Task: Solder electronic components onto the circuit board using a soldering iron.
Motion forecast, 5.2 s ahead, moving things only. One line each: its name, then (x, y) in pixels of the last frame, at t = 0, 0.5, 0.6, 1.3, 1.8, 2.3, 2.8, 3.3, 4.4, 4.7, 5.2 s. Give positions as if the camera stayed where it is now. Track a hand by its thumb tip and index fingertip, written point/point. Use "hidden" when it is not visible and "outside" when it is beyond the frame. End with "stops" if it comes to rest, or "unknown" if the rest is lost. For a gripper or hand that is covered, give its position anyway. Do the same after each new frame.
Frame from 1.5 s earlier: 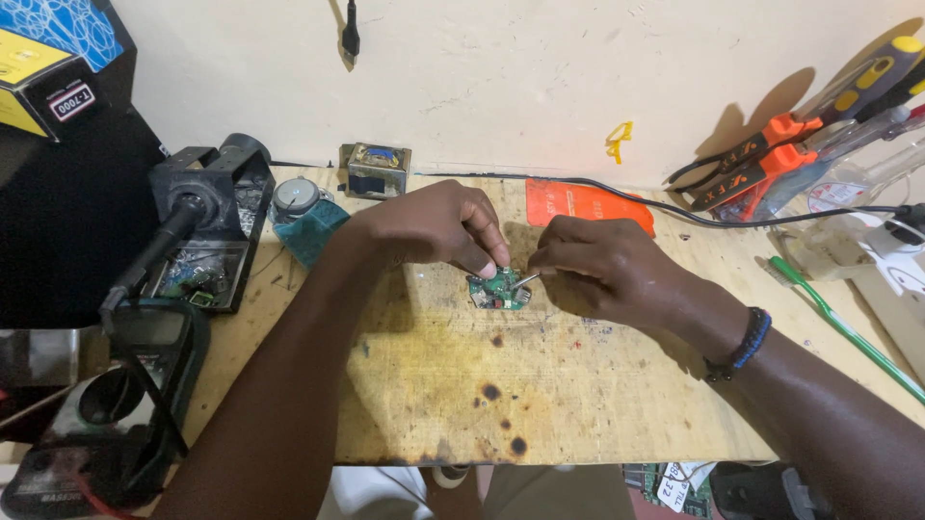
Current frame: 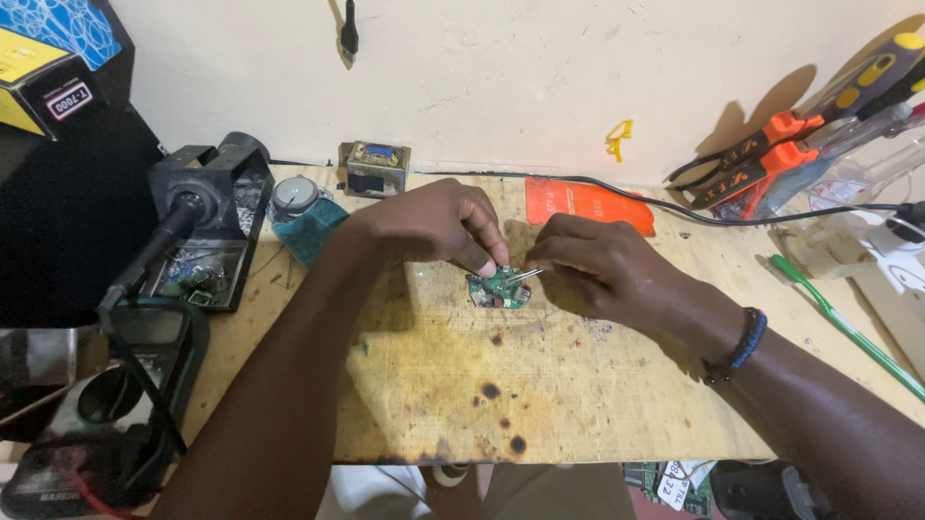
metal tweezers: (530, 273) (525, 276) (524, 277) (522, 282) (523, 283) (519, 279) (521, 277) (554, 253) hidden hidden hidden
small metal-framed transformer: (376, 169) (376, 169) (376, 169) (376, 169) (376, 169) (376, 169) (376, 169) (376, 169) hidden hidden (455, 194)
small green circuit board: (499, 289) (498, 289) (498, 290) (497, 289) (496, 289) (498, 289) (497, 291) (489, 289) (476, 282) stops
left hand: (492, 278)/(508, 263) (494, 279)/(508, 264) (493, 279)/(509, 264) (492, 278)/(509, 262) (492, 277)/(508, 263) (491, 279)/(508, 263) (490, 278)/(507, 263) (487, 275)/(498, 265) (410, 108)/(395, 112) (407, 187)/(357, 147) (462, 210)/(470, 179)
right hand: (546, 269)/(532, 268) (540, 267)/(525, 269) (540, 271)/(526, 272) (531, 283)/(524, 281) (541, 285)/(531, 285) (541, 274)/(524, 275) (537, 271)/(529, 274) (567, 250)/(559, 248) (445, 174)/(432, 154) (494, 268)/(484, 250) (504, 319)/(508, 272)

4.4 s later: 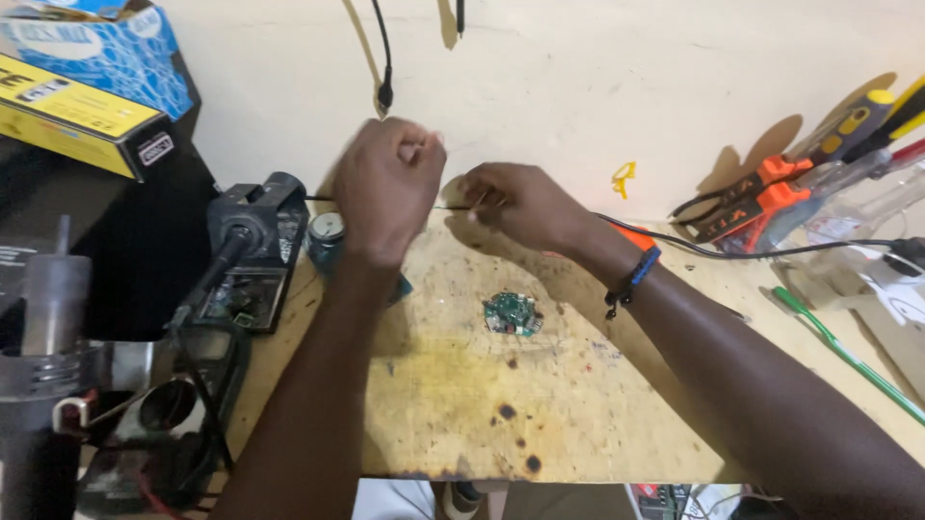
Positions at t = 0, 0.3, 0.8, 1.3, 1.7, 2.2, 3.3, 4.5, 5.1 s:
small metal-framed transformer: hidden hidden (495, 235) (515, 250) (511, 262) (503, 260) (492, 269) (483, 260) (483, 260)
left hand: (454, 157)/(439, 160) (444, 226)/(400, 189) (500, 249)/(506, 220) (510, 274)/(531, 247) (523, 285)/(521, 229) (485, 293)/(527, 233) (467, 288)/(517, 248) (502, 168)/(519, 194) (501, 167)/(514, 195)
right hand: (481, 214)/(469, 197) (530, 305)/(518, 286) (539, 354)/(541, 307) (539, 351)/(539, 302) (541, 348)/(542, 301) (547, 339)/(542, 300) (551, 325)/(546, 294) (126, 489)/(96, 518) (49, 447)/(45, 463)

